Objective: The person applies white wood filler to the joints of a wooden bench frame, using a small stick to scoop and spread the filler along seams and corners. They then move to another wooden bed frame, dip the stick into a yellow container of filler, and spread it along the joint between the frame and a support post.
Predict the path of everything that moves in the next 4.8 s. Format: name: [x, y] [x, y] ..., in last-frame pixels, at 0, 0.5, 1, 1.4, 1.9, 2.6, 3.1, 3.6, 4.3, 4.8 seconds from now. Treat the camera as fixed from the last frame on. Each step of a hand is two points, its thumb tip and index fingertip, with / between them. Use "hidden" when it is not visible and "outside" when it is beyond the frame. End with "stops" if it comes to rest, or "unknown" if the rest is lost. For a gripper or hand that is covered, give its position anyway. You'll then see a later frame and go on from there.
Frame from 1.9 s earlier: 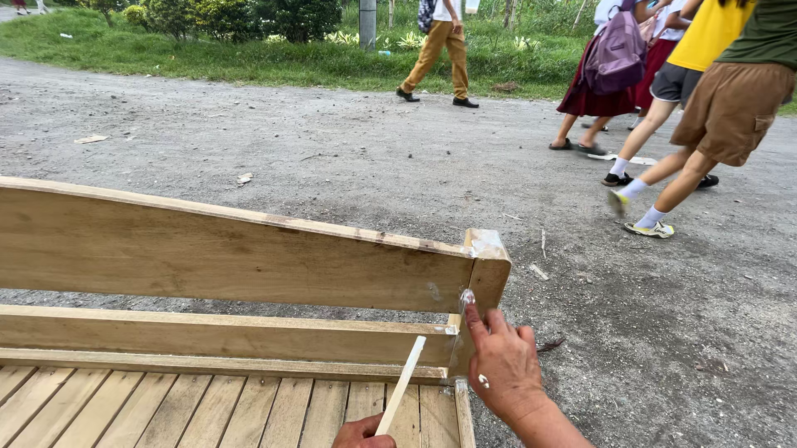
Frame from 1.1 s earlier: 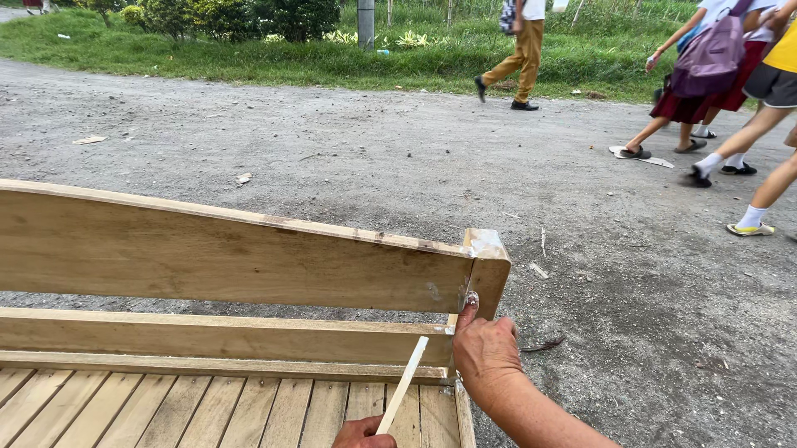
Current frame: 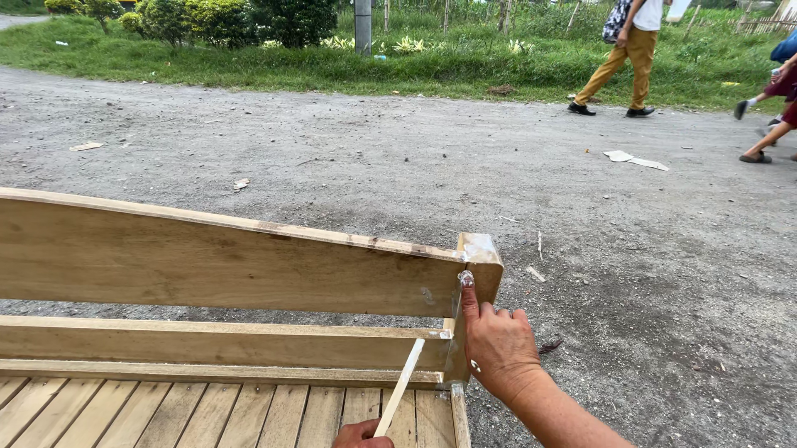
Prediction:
left hand: [390, 425]/[394, 415] [395, 419]/[399, 411] [396, 417]/[418, 411] outside/[411, 421] outside/[392, 436] outside/[390, 439] [399, 441]/[387, 443] [403, 446]/outside [404, 445]/outside [408, 447]/[395, 446]
right hand: [477, 350]/[473, 281] [481, 336]/[472, 289] [490, 324]/[461, 286] [463, 388]/[446, 362] [451, 390]/[437, 358] [449, 399]/[429, 370] [469, 375]/[458, 347] [485, 329]/[465, 289] [491, 343]/[465, 291] [490, 367]/[461, 311]

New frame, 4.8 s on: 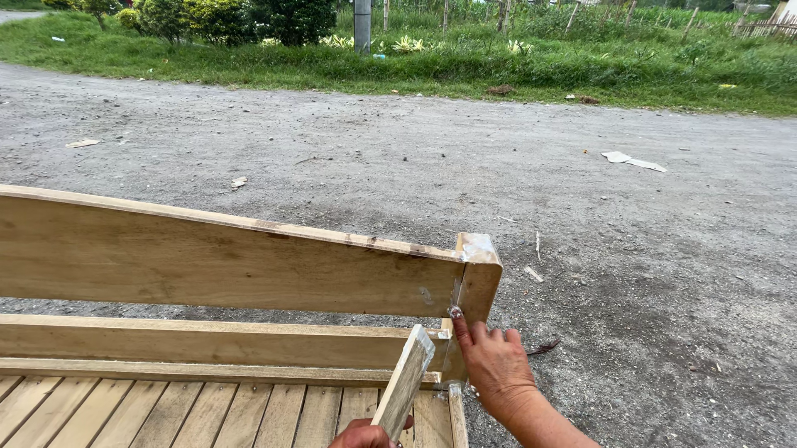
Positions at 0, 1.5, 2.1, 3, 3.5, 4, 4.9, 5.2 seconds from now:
small flat wooden stick tipped with white filler: [402, 386] [412, 381] [410, 376] [412, 377] [395, 371] [397, 376] stops
left hand: [405, 447]/[392, 446] [400, 442]/[400, 384] [392, 438]/[390, 381] [401, 442]/[368, 366] [390, 431]/[357, 373] [391, 433]/[360, 377] [387, 439]/[356, 371] [384, 443]/[355, 371]
right hand: [487, 367]/[458, 311] [450, 386]/[433, 342] [455, 390]/[438, 340] [444, 395]/[442, 344] [473, 369]/[457, 334] [487, 324]/[463, 278] [485, 353]/[458, 312] [469, 403]/[431, 371]

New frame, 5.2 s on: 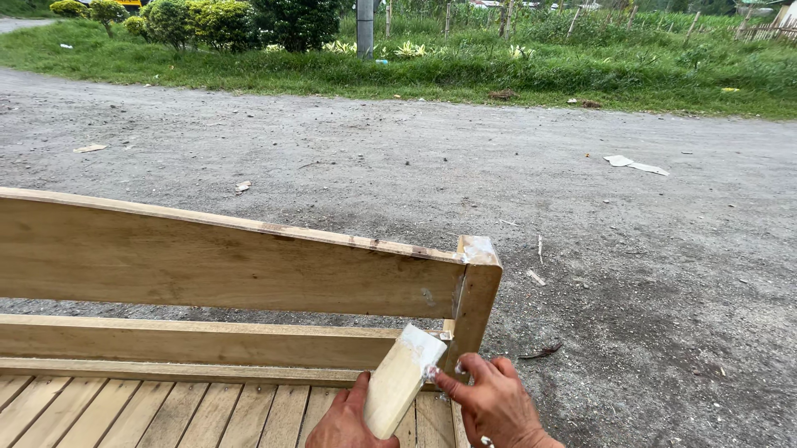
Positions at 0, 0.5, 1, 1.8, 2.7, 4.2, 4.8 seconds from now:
left hand: [387, 443]/[358, 372] [392, 446]/[365, 368] [391, 447]/[366, 364] [384, 442]/[361, 361] [389, 442]/[359, 363] outside/[373, 364] [384, 445]/[364, 358]
right hand: [471, 403]/[433, 371] [476, 388]/[439, 361] [485, 361]/[452, 332] [496, 339]/[449, 300] [493, 320]/[457, 286] [469, 359]/[437, 334] [501, 328]/[454, 288]

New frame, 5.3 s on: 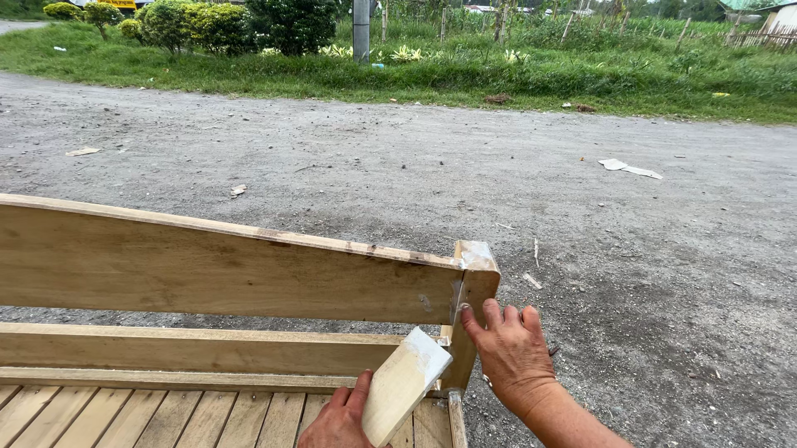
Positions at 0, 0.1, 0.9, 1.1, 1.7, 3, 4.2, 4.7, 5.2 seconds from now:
small flat wooden stick tipped with white filler: [403, 386] [405, 385] [408, 383] [406, 380] [416, 378] [410, 382] [425, 385] [421, 387] [404, 383]
left hand: outside/[363, 367] [389, 446]/[363, 369] [391, 440]/[367, 365] outside/[366, 366] outside/[378, 355] [379, 442]/[372, 358] [397, 437]/[386, 360] [393, 425]/[383, 360] [372, 426]/[363, 361]
right hand: [496, 339]/[464, 306] [502, 328]/[460, 288] [496, 331]/[471, 282] [490, 338]/[464, 281] [489, 324]/[457, 312] [485, 374]/[456, 353] [466, 355]/[449, 337] [480, 344]/[464, 305] [483, 324]/[472, 291]

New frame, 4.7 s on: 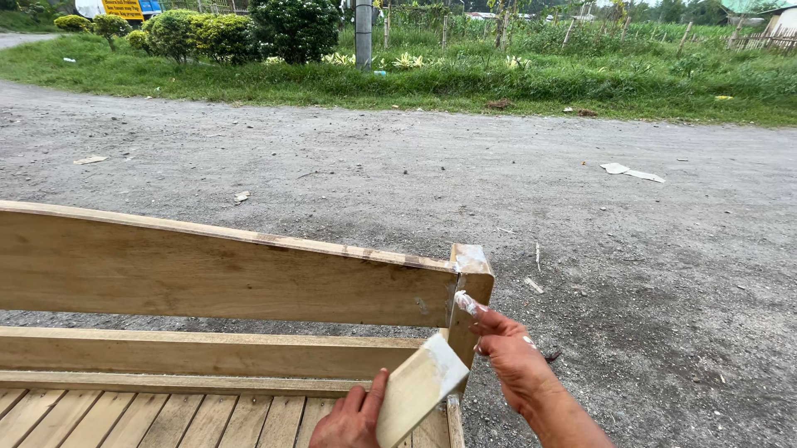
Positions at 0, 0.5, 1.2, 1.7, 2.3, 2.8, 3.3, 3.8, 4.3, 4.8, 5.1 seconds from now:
small flat wooden stick tipped with white filler: [418, 389] [402, 386] [394, 382] [395, 380] [396, 381] [397, 381] [395, 378] [386, 376] [399, 378] stops
left hand: [390, 427]/[381, 363] [370, 429]/[361, 364] [368, 431]/[352, 363] [372, 436]/[353, 361] [376, 442]/[352, 363] [379, 442]/[353, 364] [379, 444]/[351, 363] [371, 443]/[343, 363] [382, 443]/[355, 361] stops
right hand: [476, 347]/[460, 308] [478, 327]/[468, 294] [459, 328]/[461, 308] [479, 323]/[458, 275] [479, 330]/[461, 297] [495, 319]/[458, 292] [484, 315]/[468, 285] [481, 294]/[472, 295] [471, 303]/[464, 269] [477, 304]/[466, 284] [471, 294]/[462, 273]

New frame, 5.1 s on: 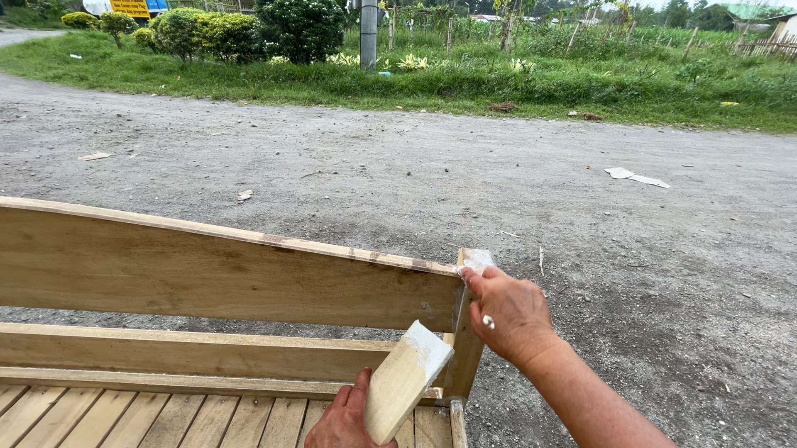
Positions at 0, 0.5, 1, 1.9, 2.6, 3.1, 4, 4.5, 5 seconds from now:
small flat wooden stick tipped with white filler: [406, 381] [406, 377] [402, 375] [405, 377] [414, 386] [419, 389] [424, 398] [403, 374] [383, 365]
left hand: outside/[362, 367] [387, 443]/[364, 365] [383, 441]/[357, 363] [382, 442]/[361, 361] outside/[374, 362] outside/[380, 364] [386, 427]/[386, 365] [369, 434]/[360, 353] [359, 431]/[336, 349]
right hand: [478, 299]/[469, 277] [481, 335]/[466, 282] [475, 343]/[467, 291] [490, 357]/[468, 330] [486, 380]/[456, 363] [481, 379]/[454, 362] [483, 357]/[472, 327] [483, 334]/[475, 306] [475, 336]/[483, 333]

